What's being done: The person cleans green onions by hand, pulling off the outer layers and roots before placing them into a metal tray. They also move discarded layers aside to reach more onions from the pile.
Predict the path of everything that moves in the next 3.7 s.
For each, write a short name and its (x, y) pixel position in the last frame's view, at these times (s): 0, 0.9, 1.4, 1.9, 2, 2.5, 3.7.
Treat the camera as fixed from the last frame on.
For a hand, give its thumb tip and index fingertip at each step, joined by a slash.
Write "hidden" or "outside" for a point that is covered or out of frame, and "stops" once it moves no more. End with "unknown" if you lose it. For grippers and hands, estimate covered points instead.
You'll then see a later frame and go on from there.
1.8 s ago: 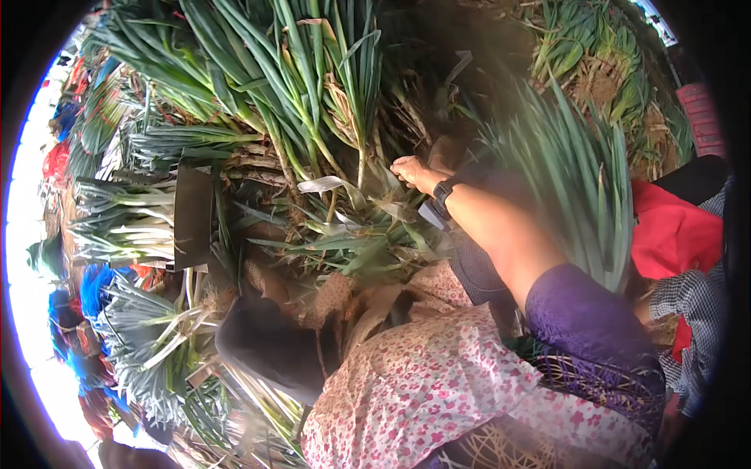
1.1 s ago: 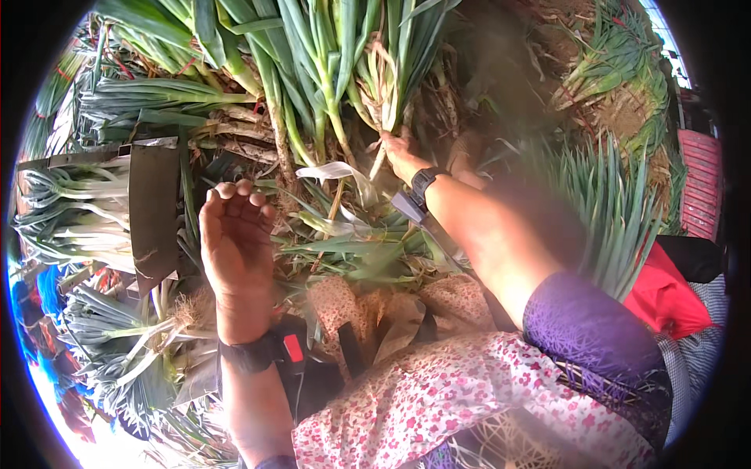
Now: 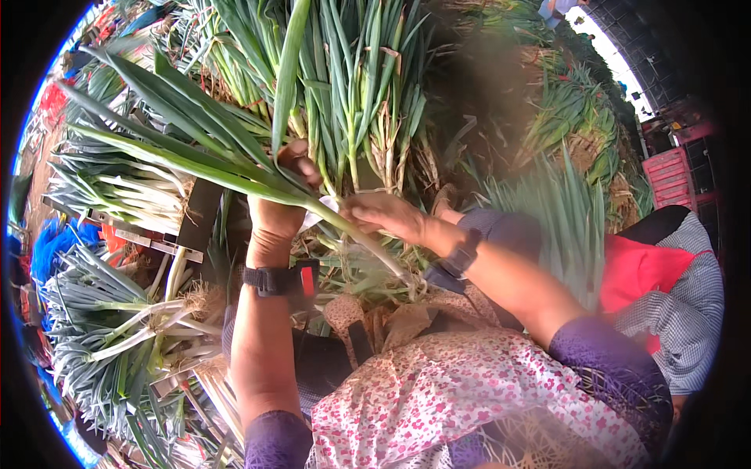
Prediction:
green onion with thick leaves: (293, 196) (258, 167) (290, 163) (317, 163) (318, 164) (318, 161) (218, 166)
left hand: (263, 157)/(300, 145) (256, 143)/(264, 145) (272, 148)/(285, 133) (296, 142)/(305, 127) (298, 144)/(304, 127) (311, 146)/(312, 126) (193, 141)/(191, 137)
right hand: (355, 210)/(345, 215) (399, 260)/(402, 256) (337, 216)/(336, 198) (336, 200)/(336, 189) (332, 199)/(332, 189) (339, 187)/(336, 182) (366, 241)/(348, 213)

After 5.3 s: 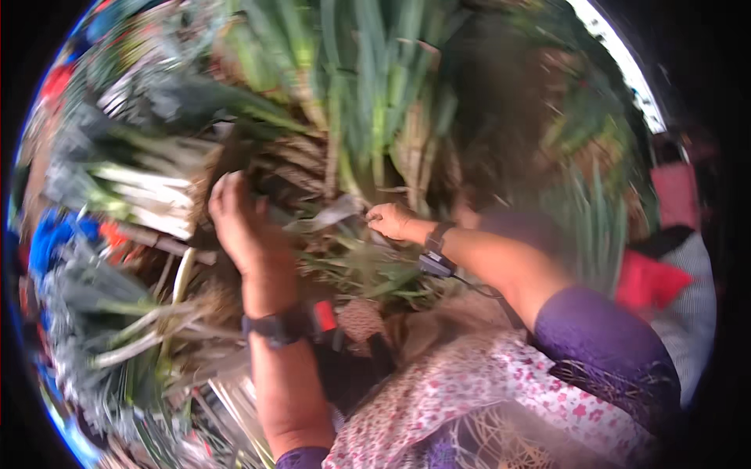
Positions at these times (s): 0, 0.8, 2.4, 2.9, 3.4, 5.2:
green onion with long white stalk: hidden (406, 149) (537, 136) (688, 177) (469, 196) (361, 168)
small bunch of green onions: hidden hidden (356, 199) (380, 182) (423, 293) (423, 293)
left hand: (234, 180)/(231, 171) (328, 154)/(343, 154) (378, 275)/(374, 266) (358, 250)/(343, 248) (447, 152)/(451, 136) (399, 163)/(370, 114)
right hand: (369, 224)/(368, 217) (387, 166)/(397, 156) (539, 156)/(516, 150) (686, 172)/(662, 152) (467, 240)/(448, 241) (428, 328)/(425, 302)

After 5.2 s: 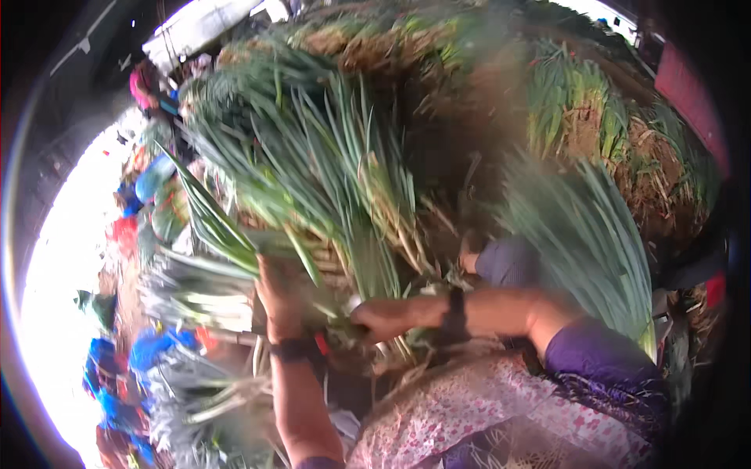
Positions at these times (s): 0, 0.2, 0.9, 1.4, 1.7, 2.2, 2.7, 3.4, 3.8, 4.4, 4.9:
green onion with long white stalk: (272, 267) (247, 268) (298, 270) (290, 278) (288, 277) (289, 279) (289, 281) (294, 264) (291, 281) (260, 276) (297, 270)
left hand: (285, 259)/(273, 243) (218, 249)/(230, 233) (287, 263)/(298, 254) (284, 263)/(281, 256) (285, 264)/(282, 259) (286, 270)/(282, 256) (286, 268)/(283, 258) (294, 248)/(293, 243) (288, 265)/(292, 262) (239, 263)/(250, 269) (277, 254)/(297, 263)
right hand: (363, 347)/(365, 331) (476, 307)/(477, 300) (327, 298)/(325, 290) (319, 297)/(315, 289) (308, 298)/(307, 290) (310, 311)/(312, 305) (307, 311)/(309, 304) (316, 288)/(313, 282) (314, 312)/(316, 307) (400, 304)/(402, 301) (316, 281)/(311, 279)

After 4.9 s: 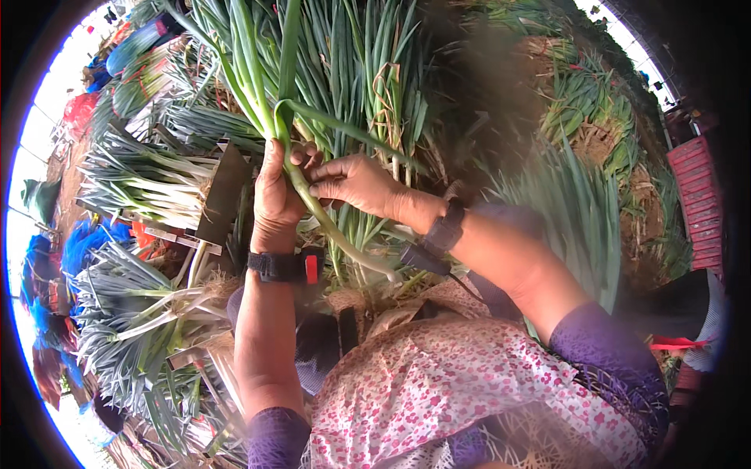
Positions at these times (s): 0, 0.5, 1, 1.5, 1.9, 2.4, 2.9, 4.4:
green onion with long white stalk: (291, 168) (279, 165) (258, 178) (311, 169) (296, 176) (283, 184) (236, 170) (129, 165)
left hand: (269, 140)/(293, 158) (258, 147)/(282, 157) (227, 155)/(243, 145) (314, 178)/(331, 159) (279, 158)/(298, 150) (257, 163)/(266, 158) (235, 163)/(223, 153) (274, 162)/(286, 156)
right hand: (313, 188)/(304, 184) (313, 174)/(306, 176) (348, 226)/(347, 209) (340, 194)/(327, 215) (326, 201)/(312, 213) (360, 185)/(354, 196) (390, 250)/(402, 206) (137, 175)/(141, 178)

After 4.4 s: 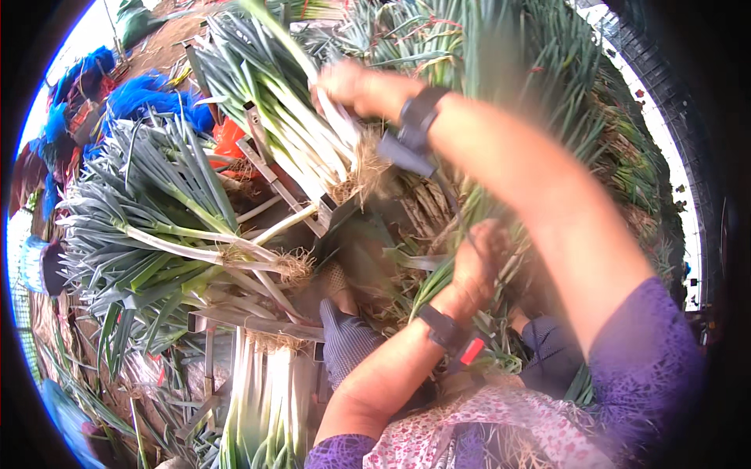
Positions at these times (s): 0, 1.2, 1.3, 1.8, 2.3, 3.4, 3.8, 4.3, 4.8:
green onion with curved stalk: hidden (455, 294) (455, 294) (455, 294) (455, 294) (636, 264) (692, 242) (529, 260) (498, 248)
small bunch of green onions: (452, 264) (452, 264) (452, 264) (452, 264) (452, 264) (462, 281) (430, 299) (446, 322) (446, 322)
left hand: (492, 221)/(499, 222) (516, 393)/(505, 392) (510, 393)/(501, 394) (507, 368)/(501, 367) (509, 344)/(505, 342) (516, 327)/(509, 346) (456, 355)/(466, 345) (526, 244)/(533, 252) (505, 229)/(522, 233)
right hand: (308, 86)/(308, 94) (471, 282)/(471, 286) (456, 302)/(456, 308) (428, 327)/(429, 313) (440, 306)/(435, 308) (648, 255)/(644, 243) unknown

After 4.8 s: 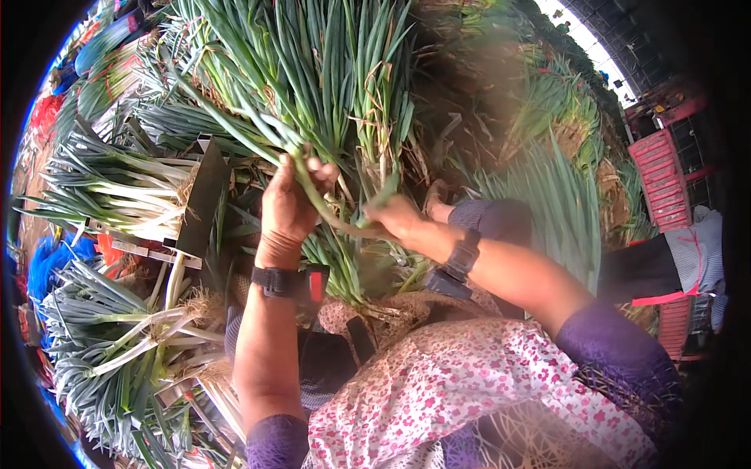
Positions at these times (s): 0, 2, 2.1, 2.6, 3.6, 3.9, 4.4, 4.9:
green onion with curved stalk: (302, 174) (280, 177) (280, 172) (311, 194) (278, 184) (275, 178) (249, 183) (194, 183)
left hand: (283, 155)/(310, 144) (256, 150)/(265, 152) (267, 143)/(274, 146) (273, 138)/(287, 139) (247, 143)/(254, 149) (252, 139)/(253, 146) (214, 148)/(215, 152) (173, 181)/(158, 178)
right hand: (367, 212)/(366, 213) (391, 257)/(392, 245) (377, 248)/(376, 227) (333, 214)/(326, 210) (311, 205)/(313, 193) (306, 205)/(307, 195) (367, 271)/(370, 268) (401, 245)/(396, 230)

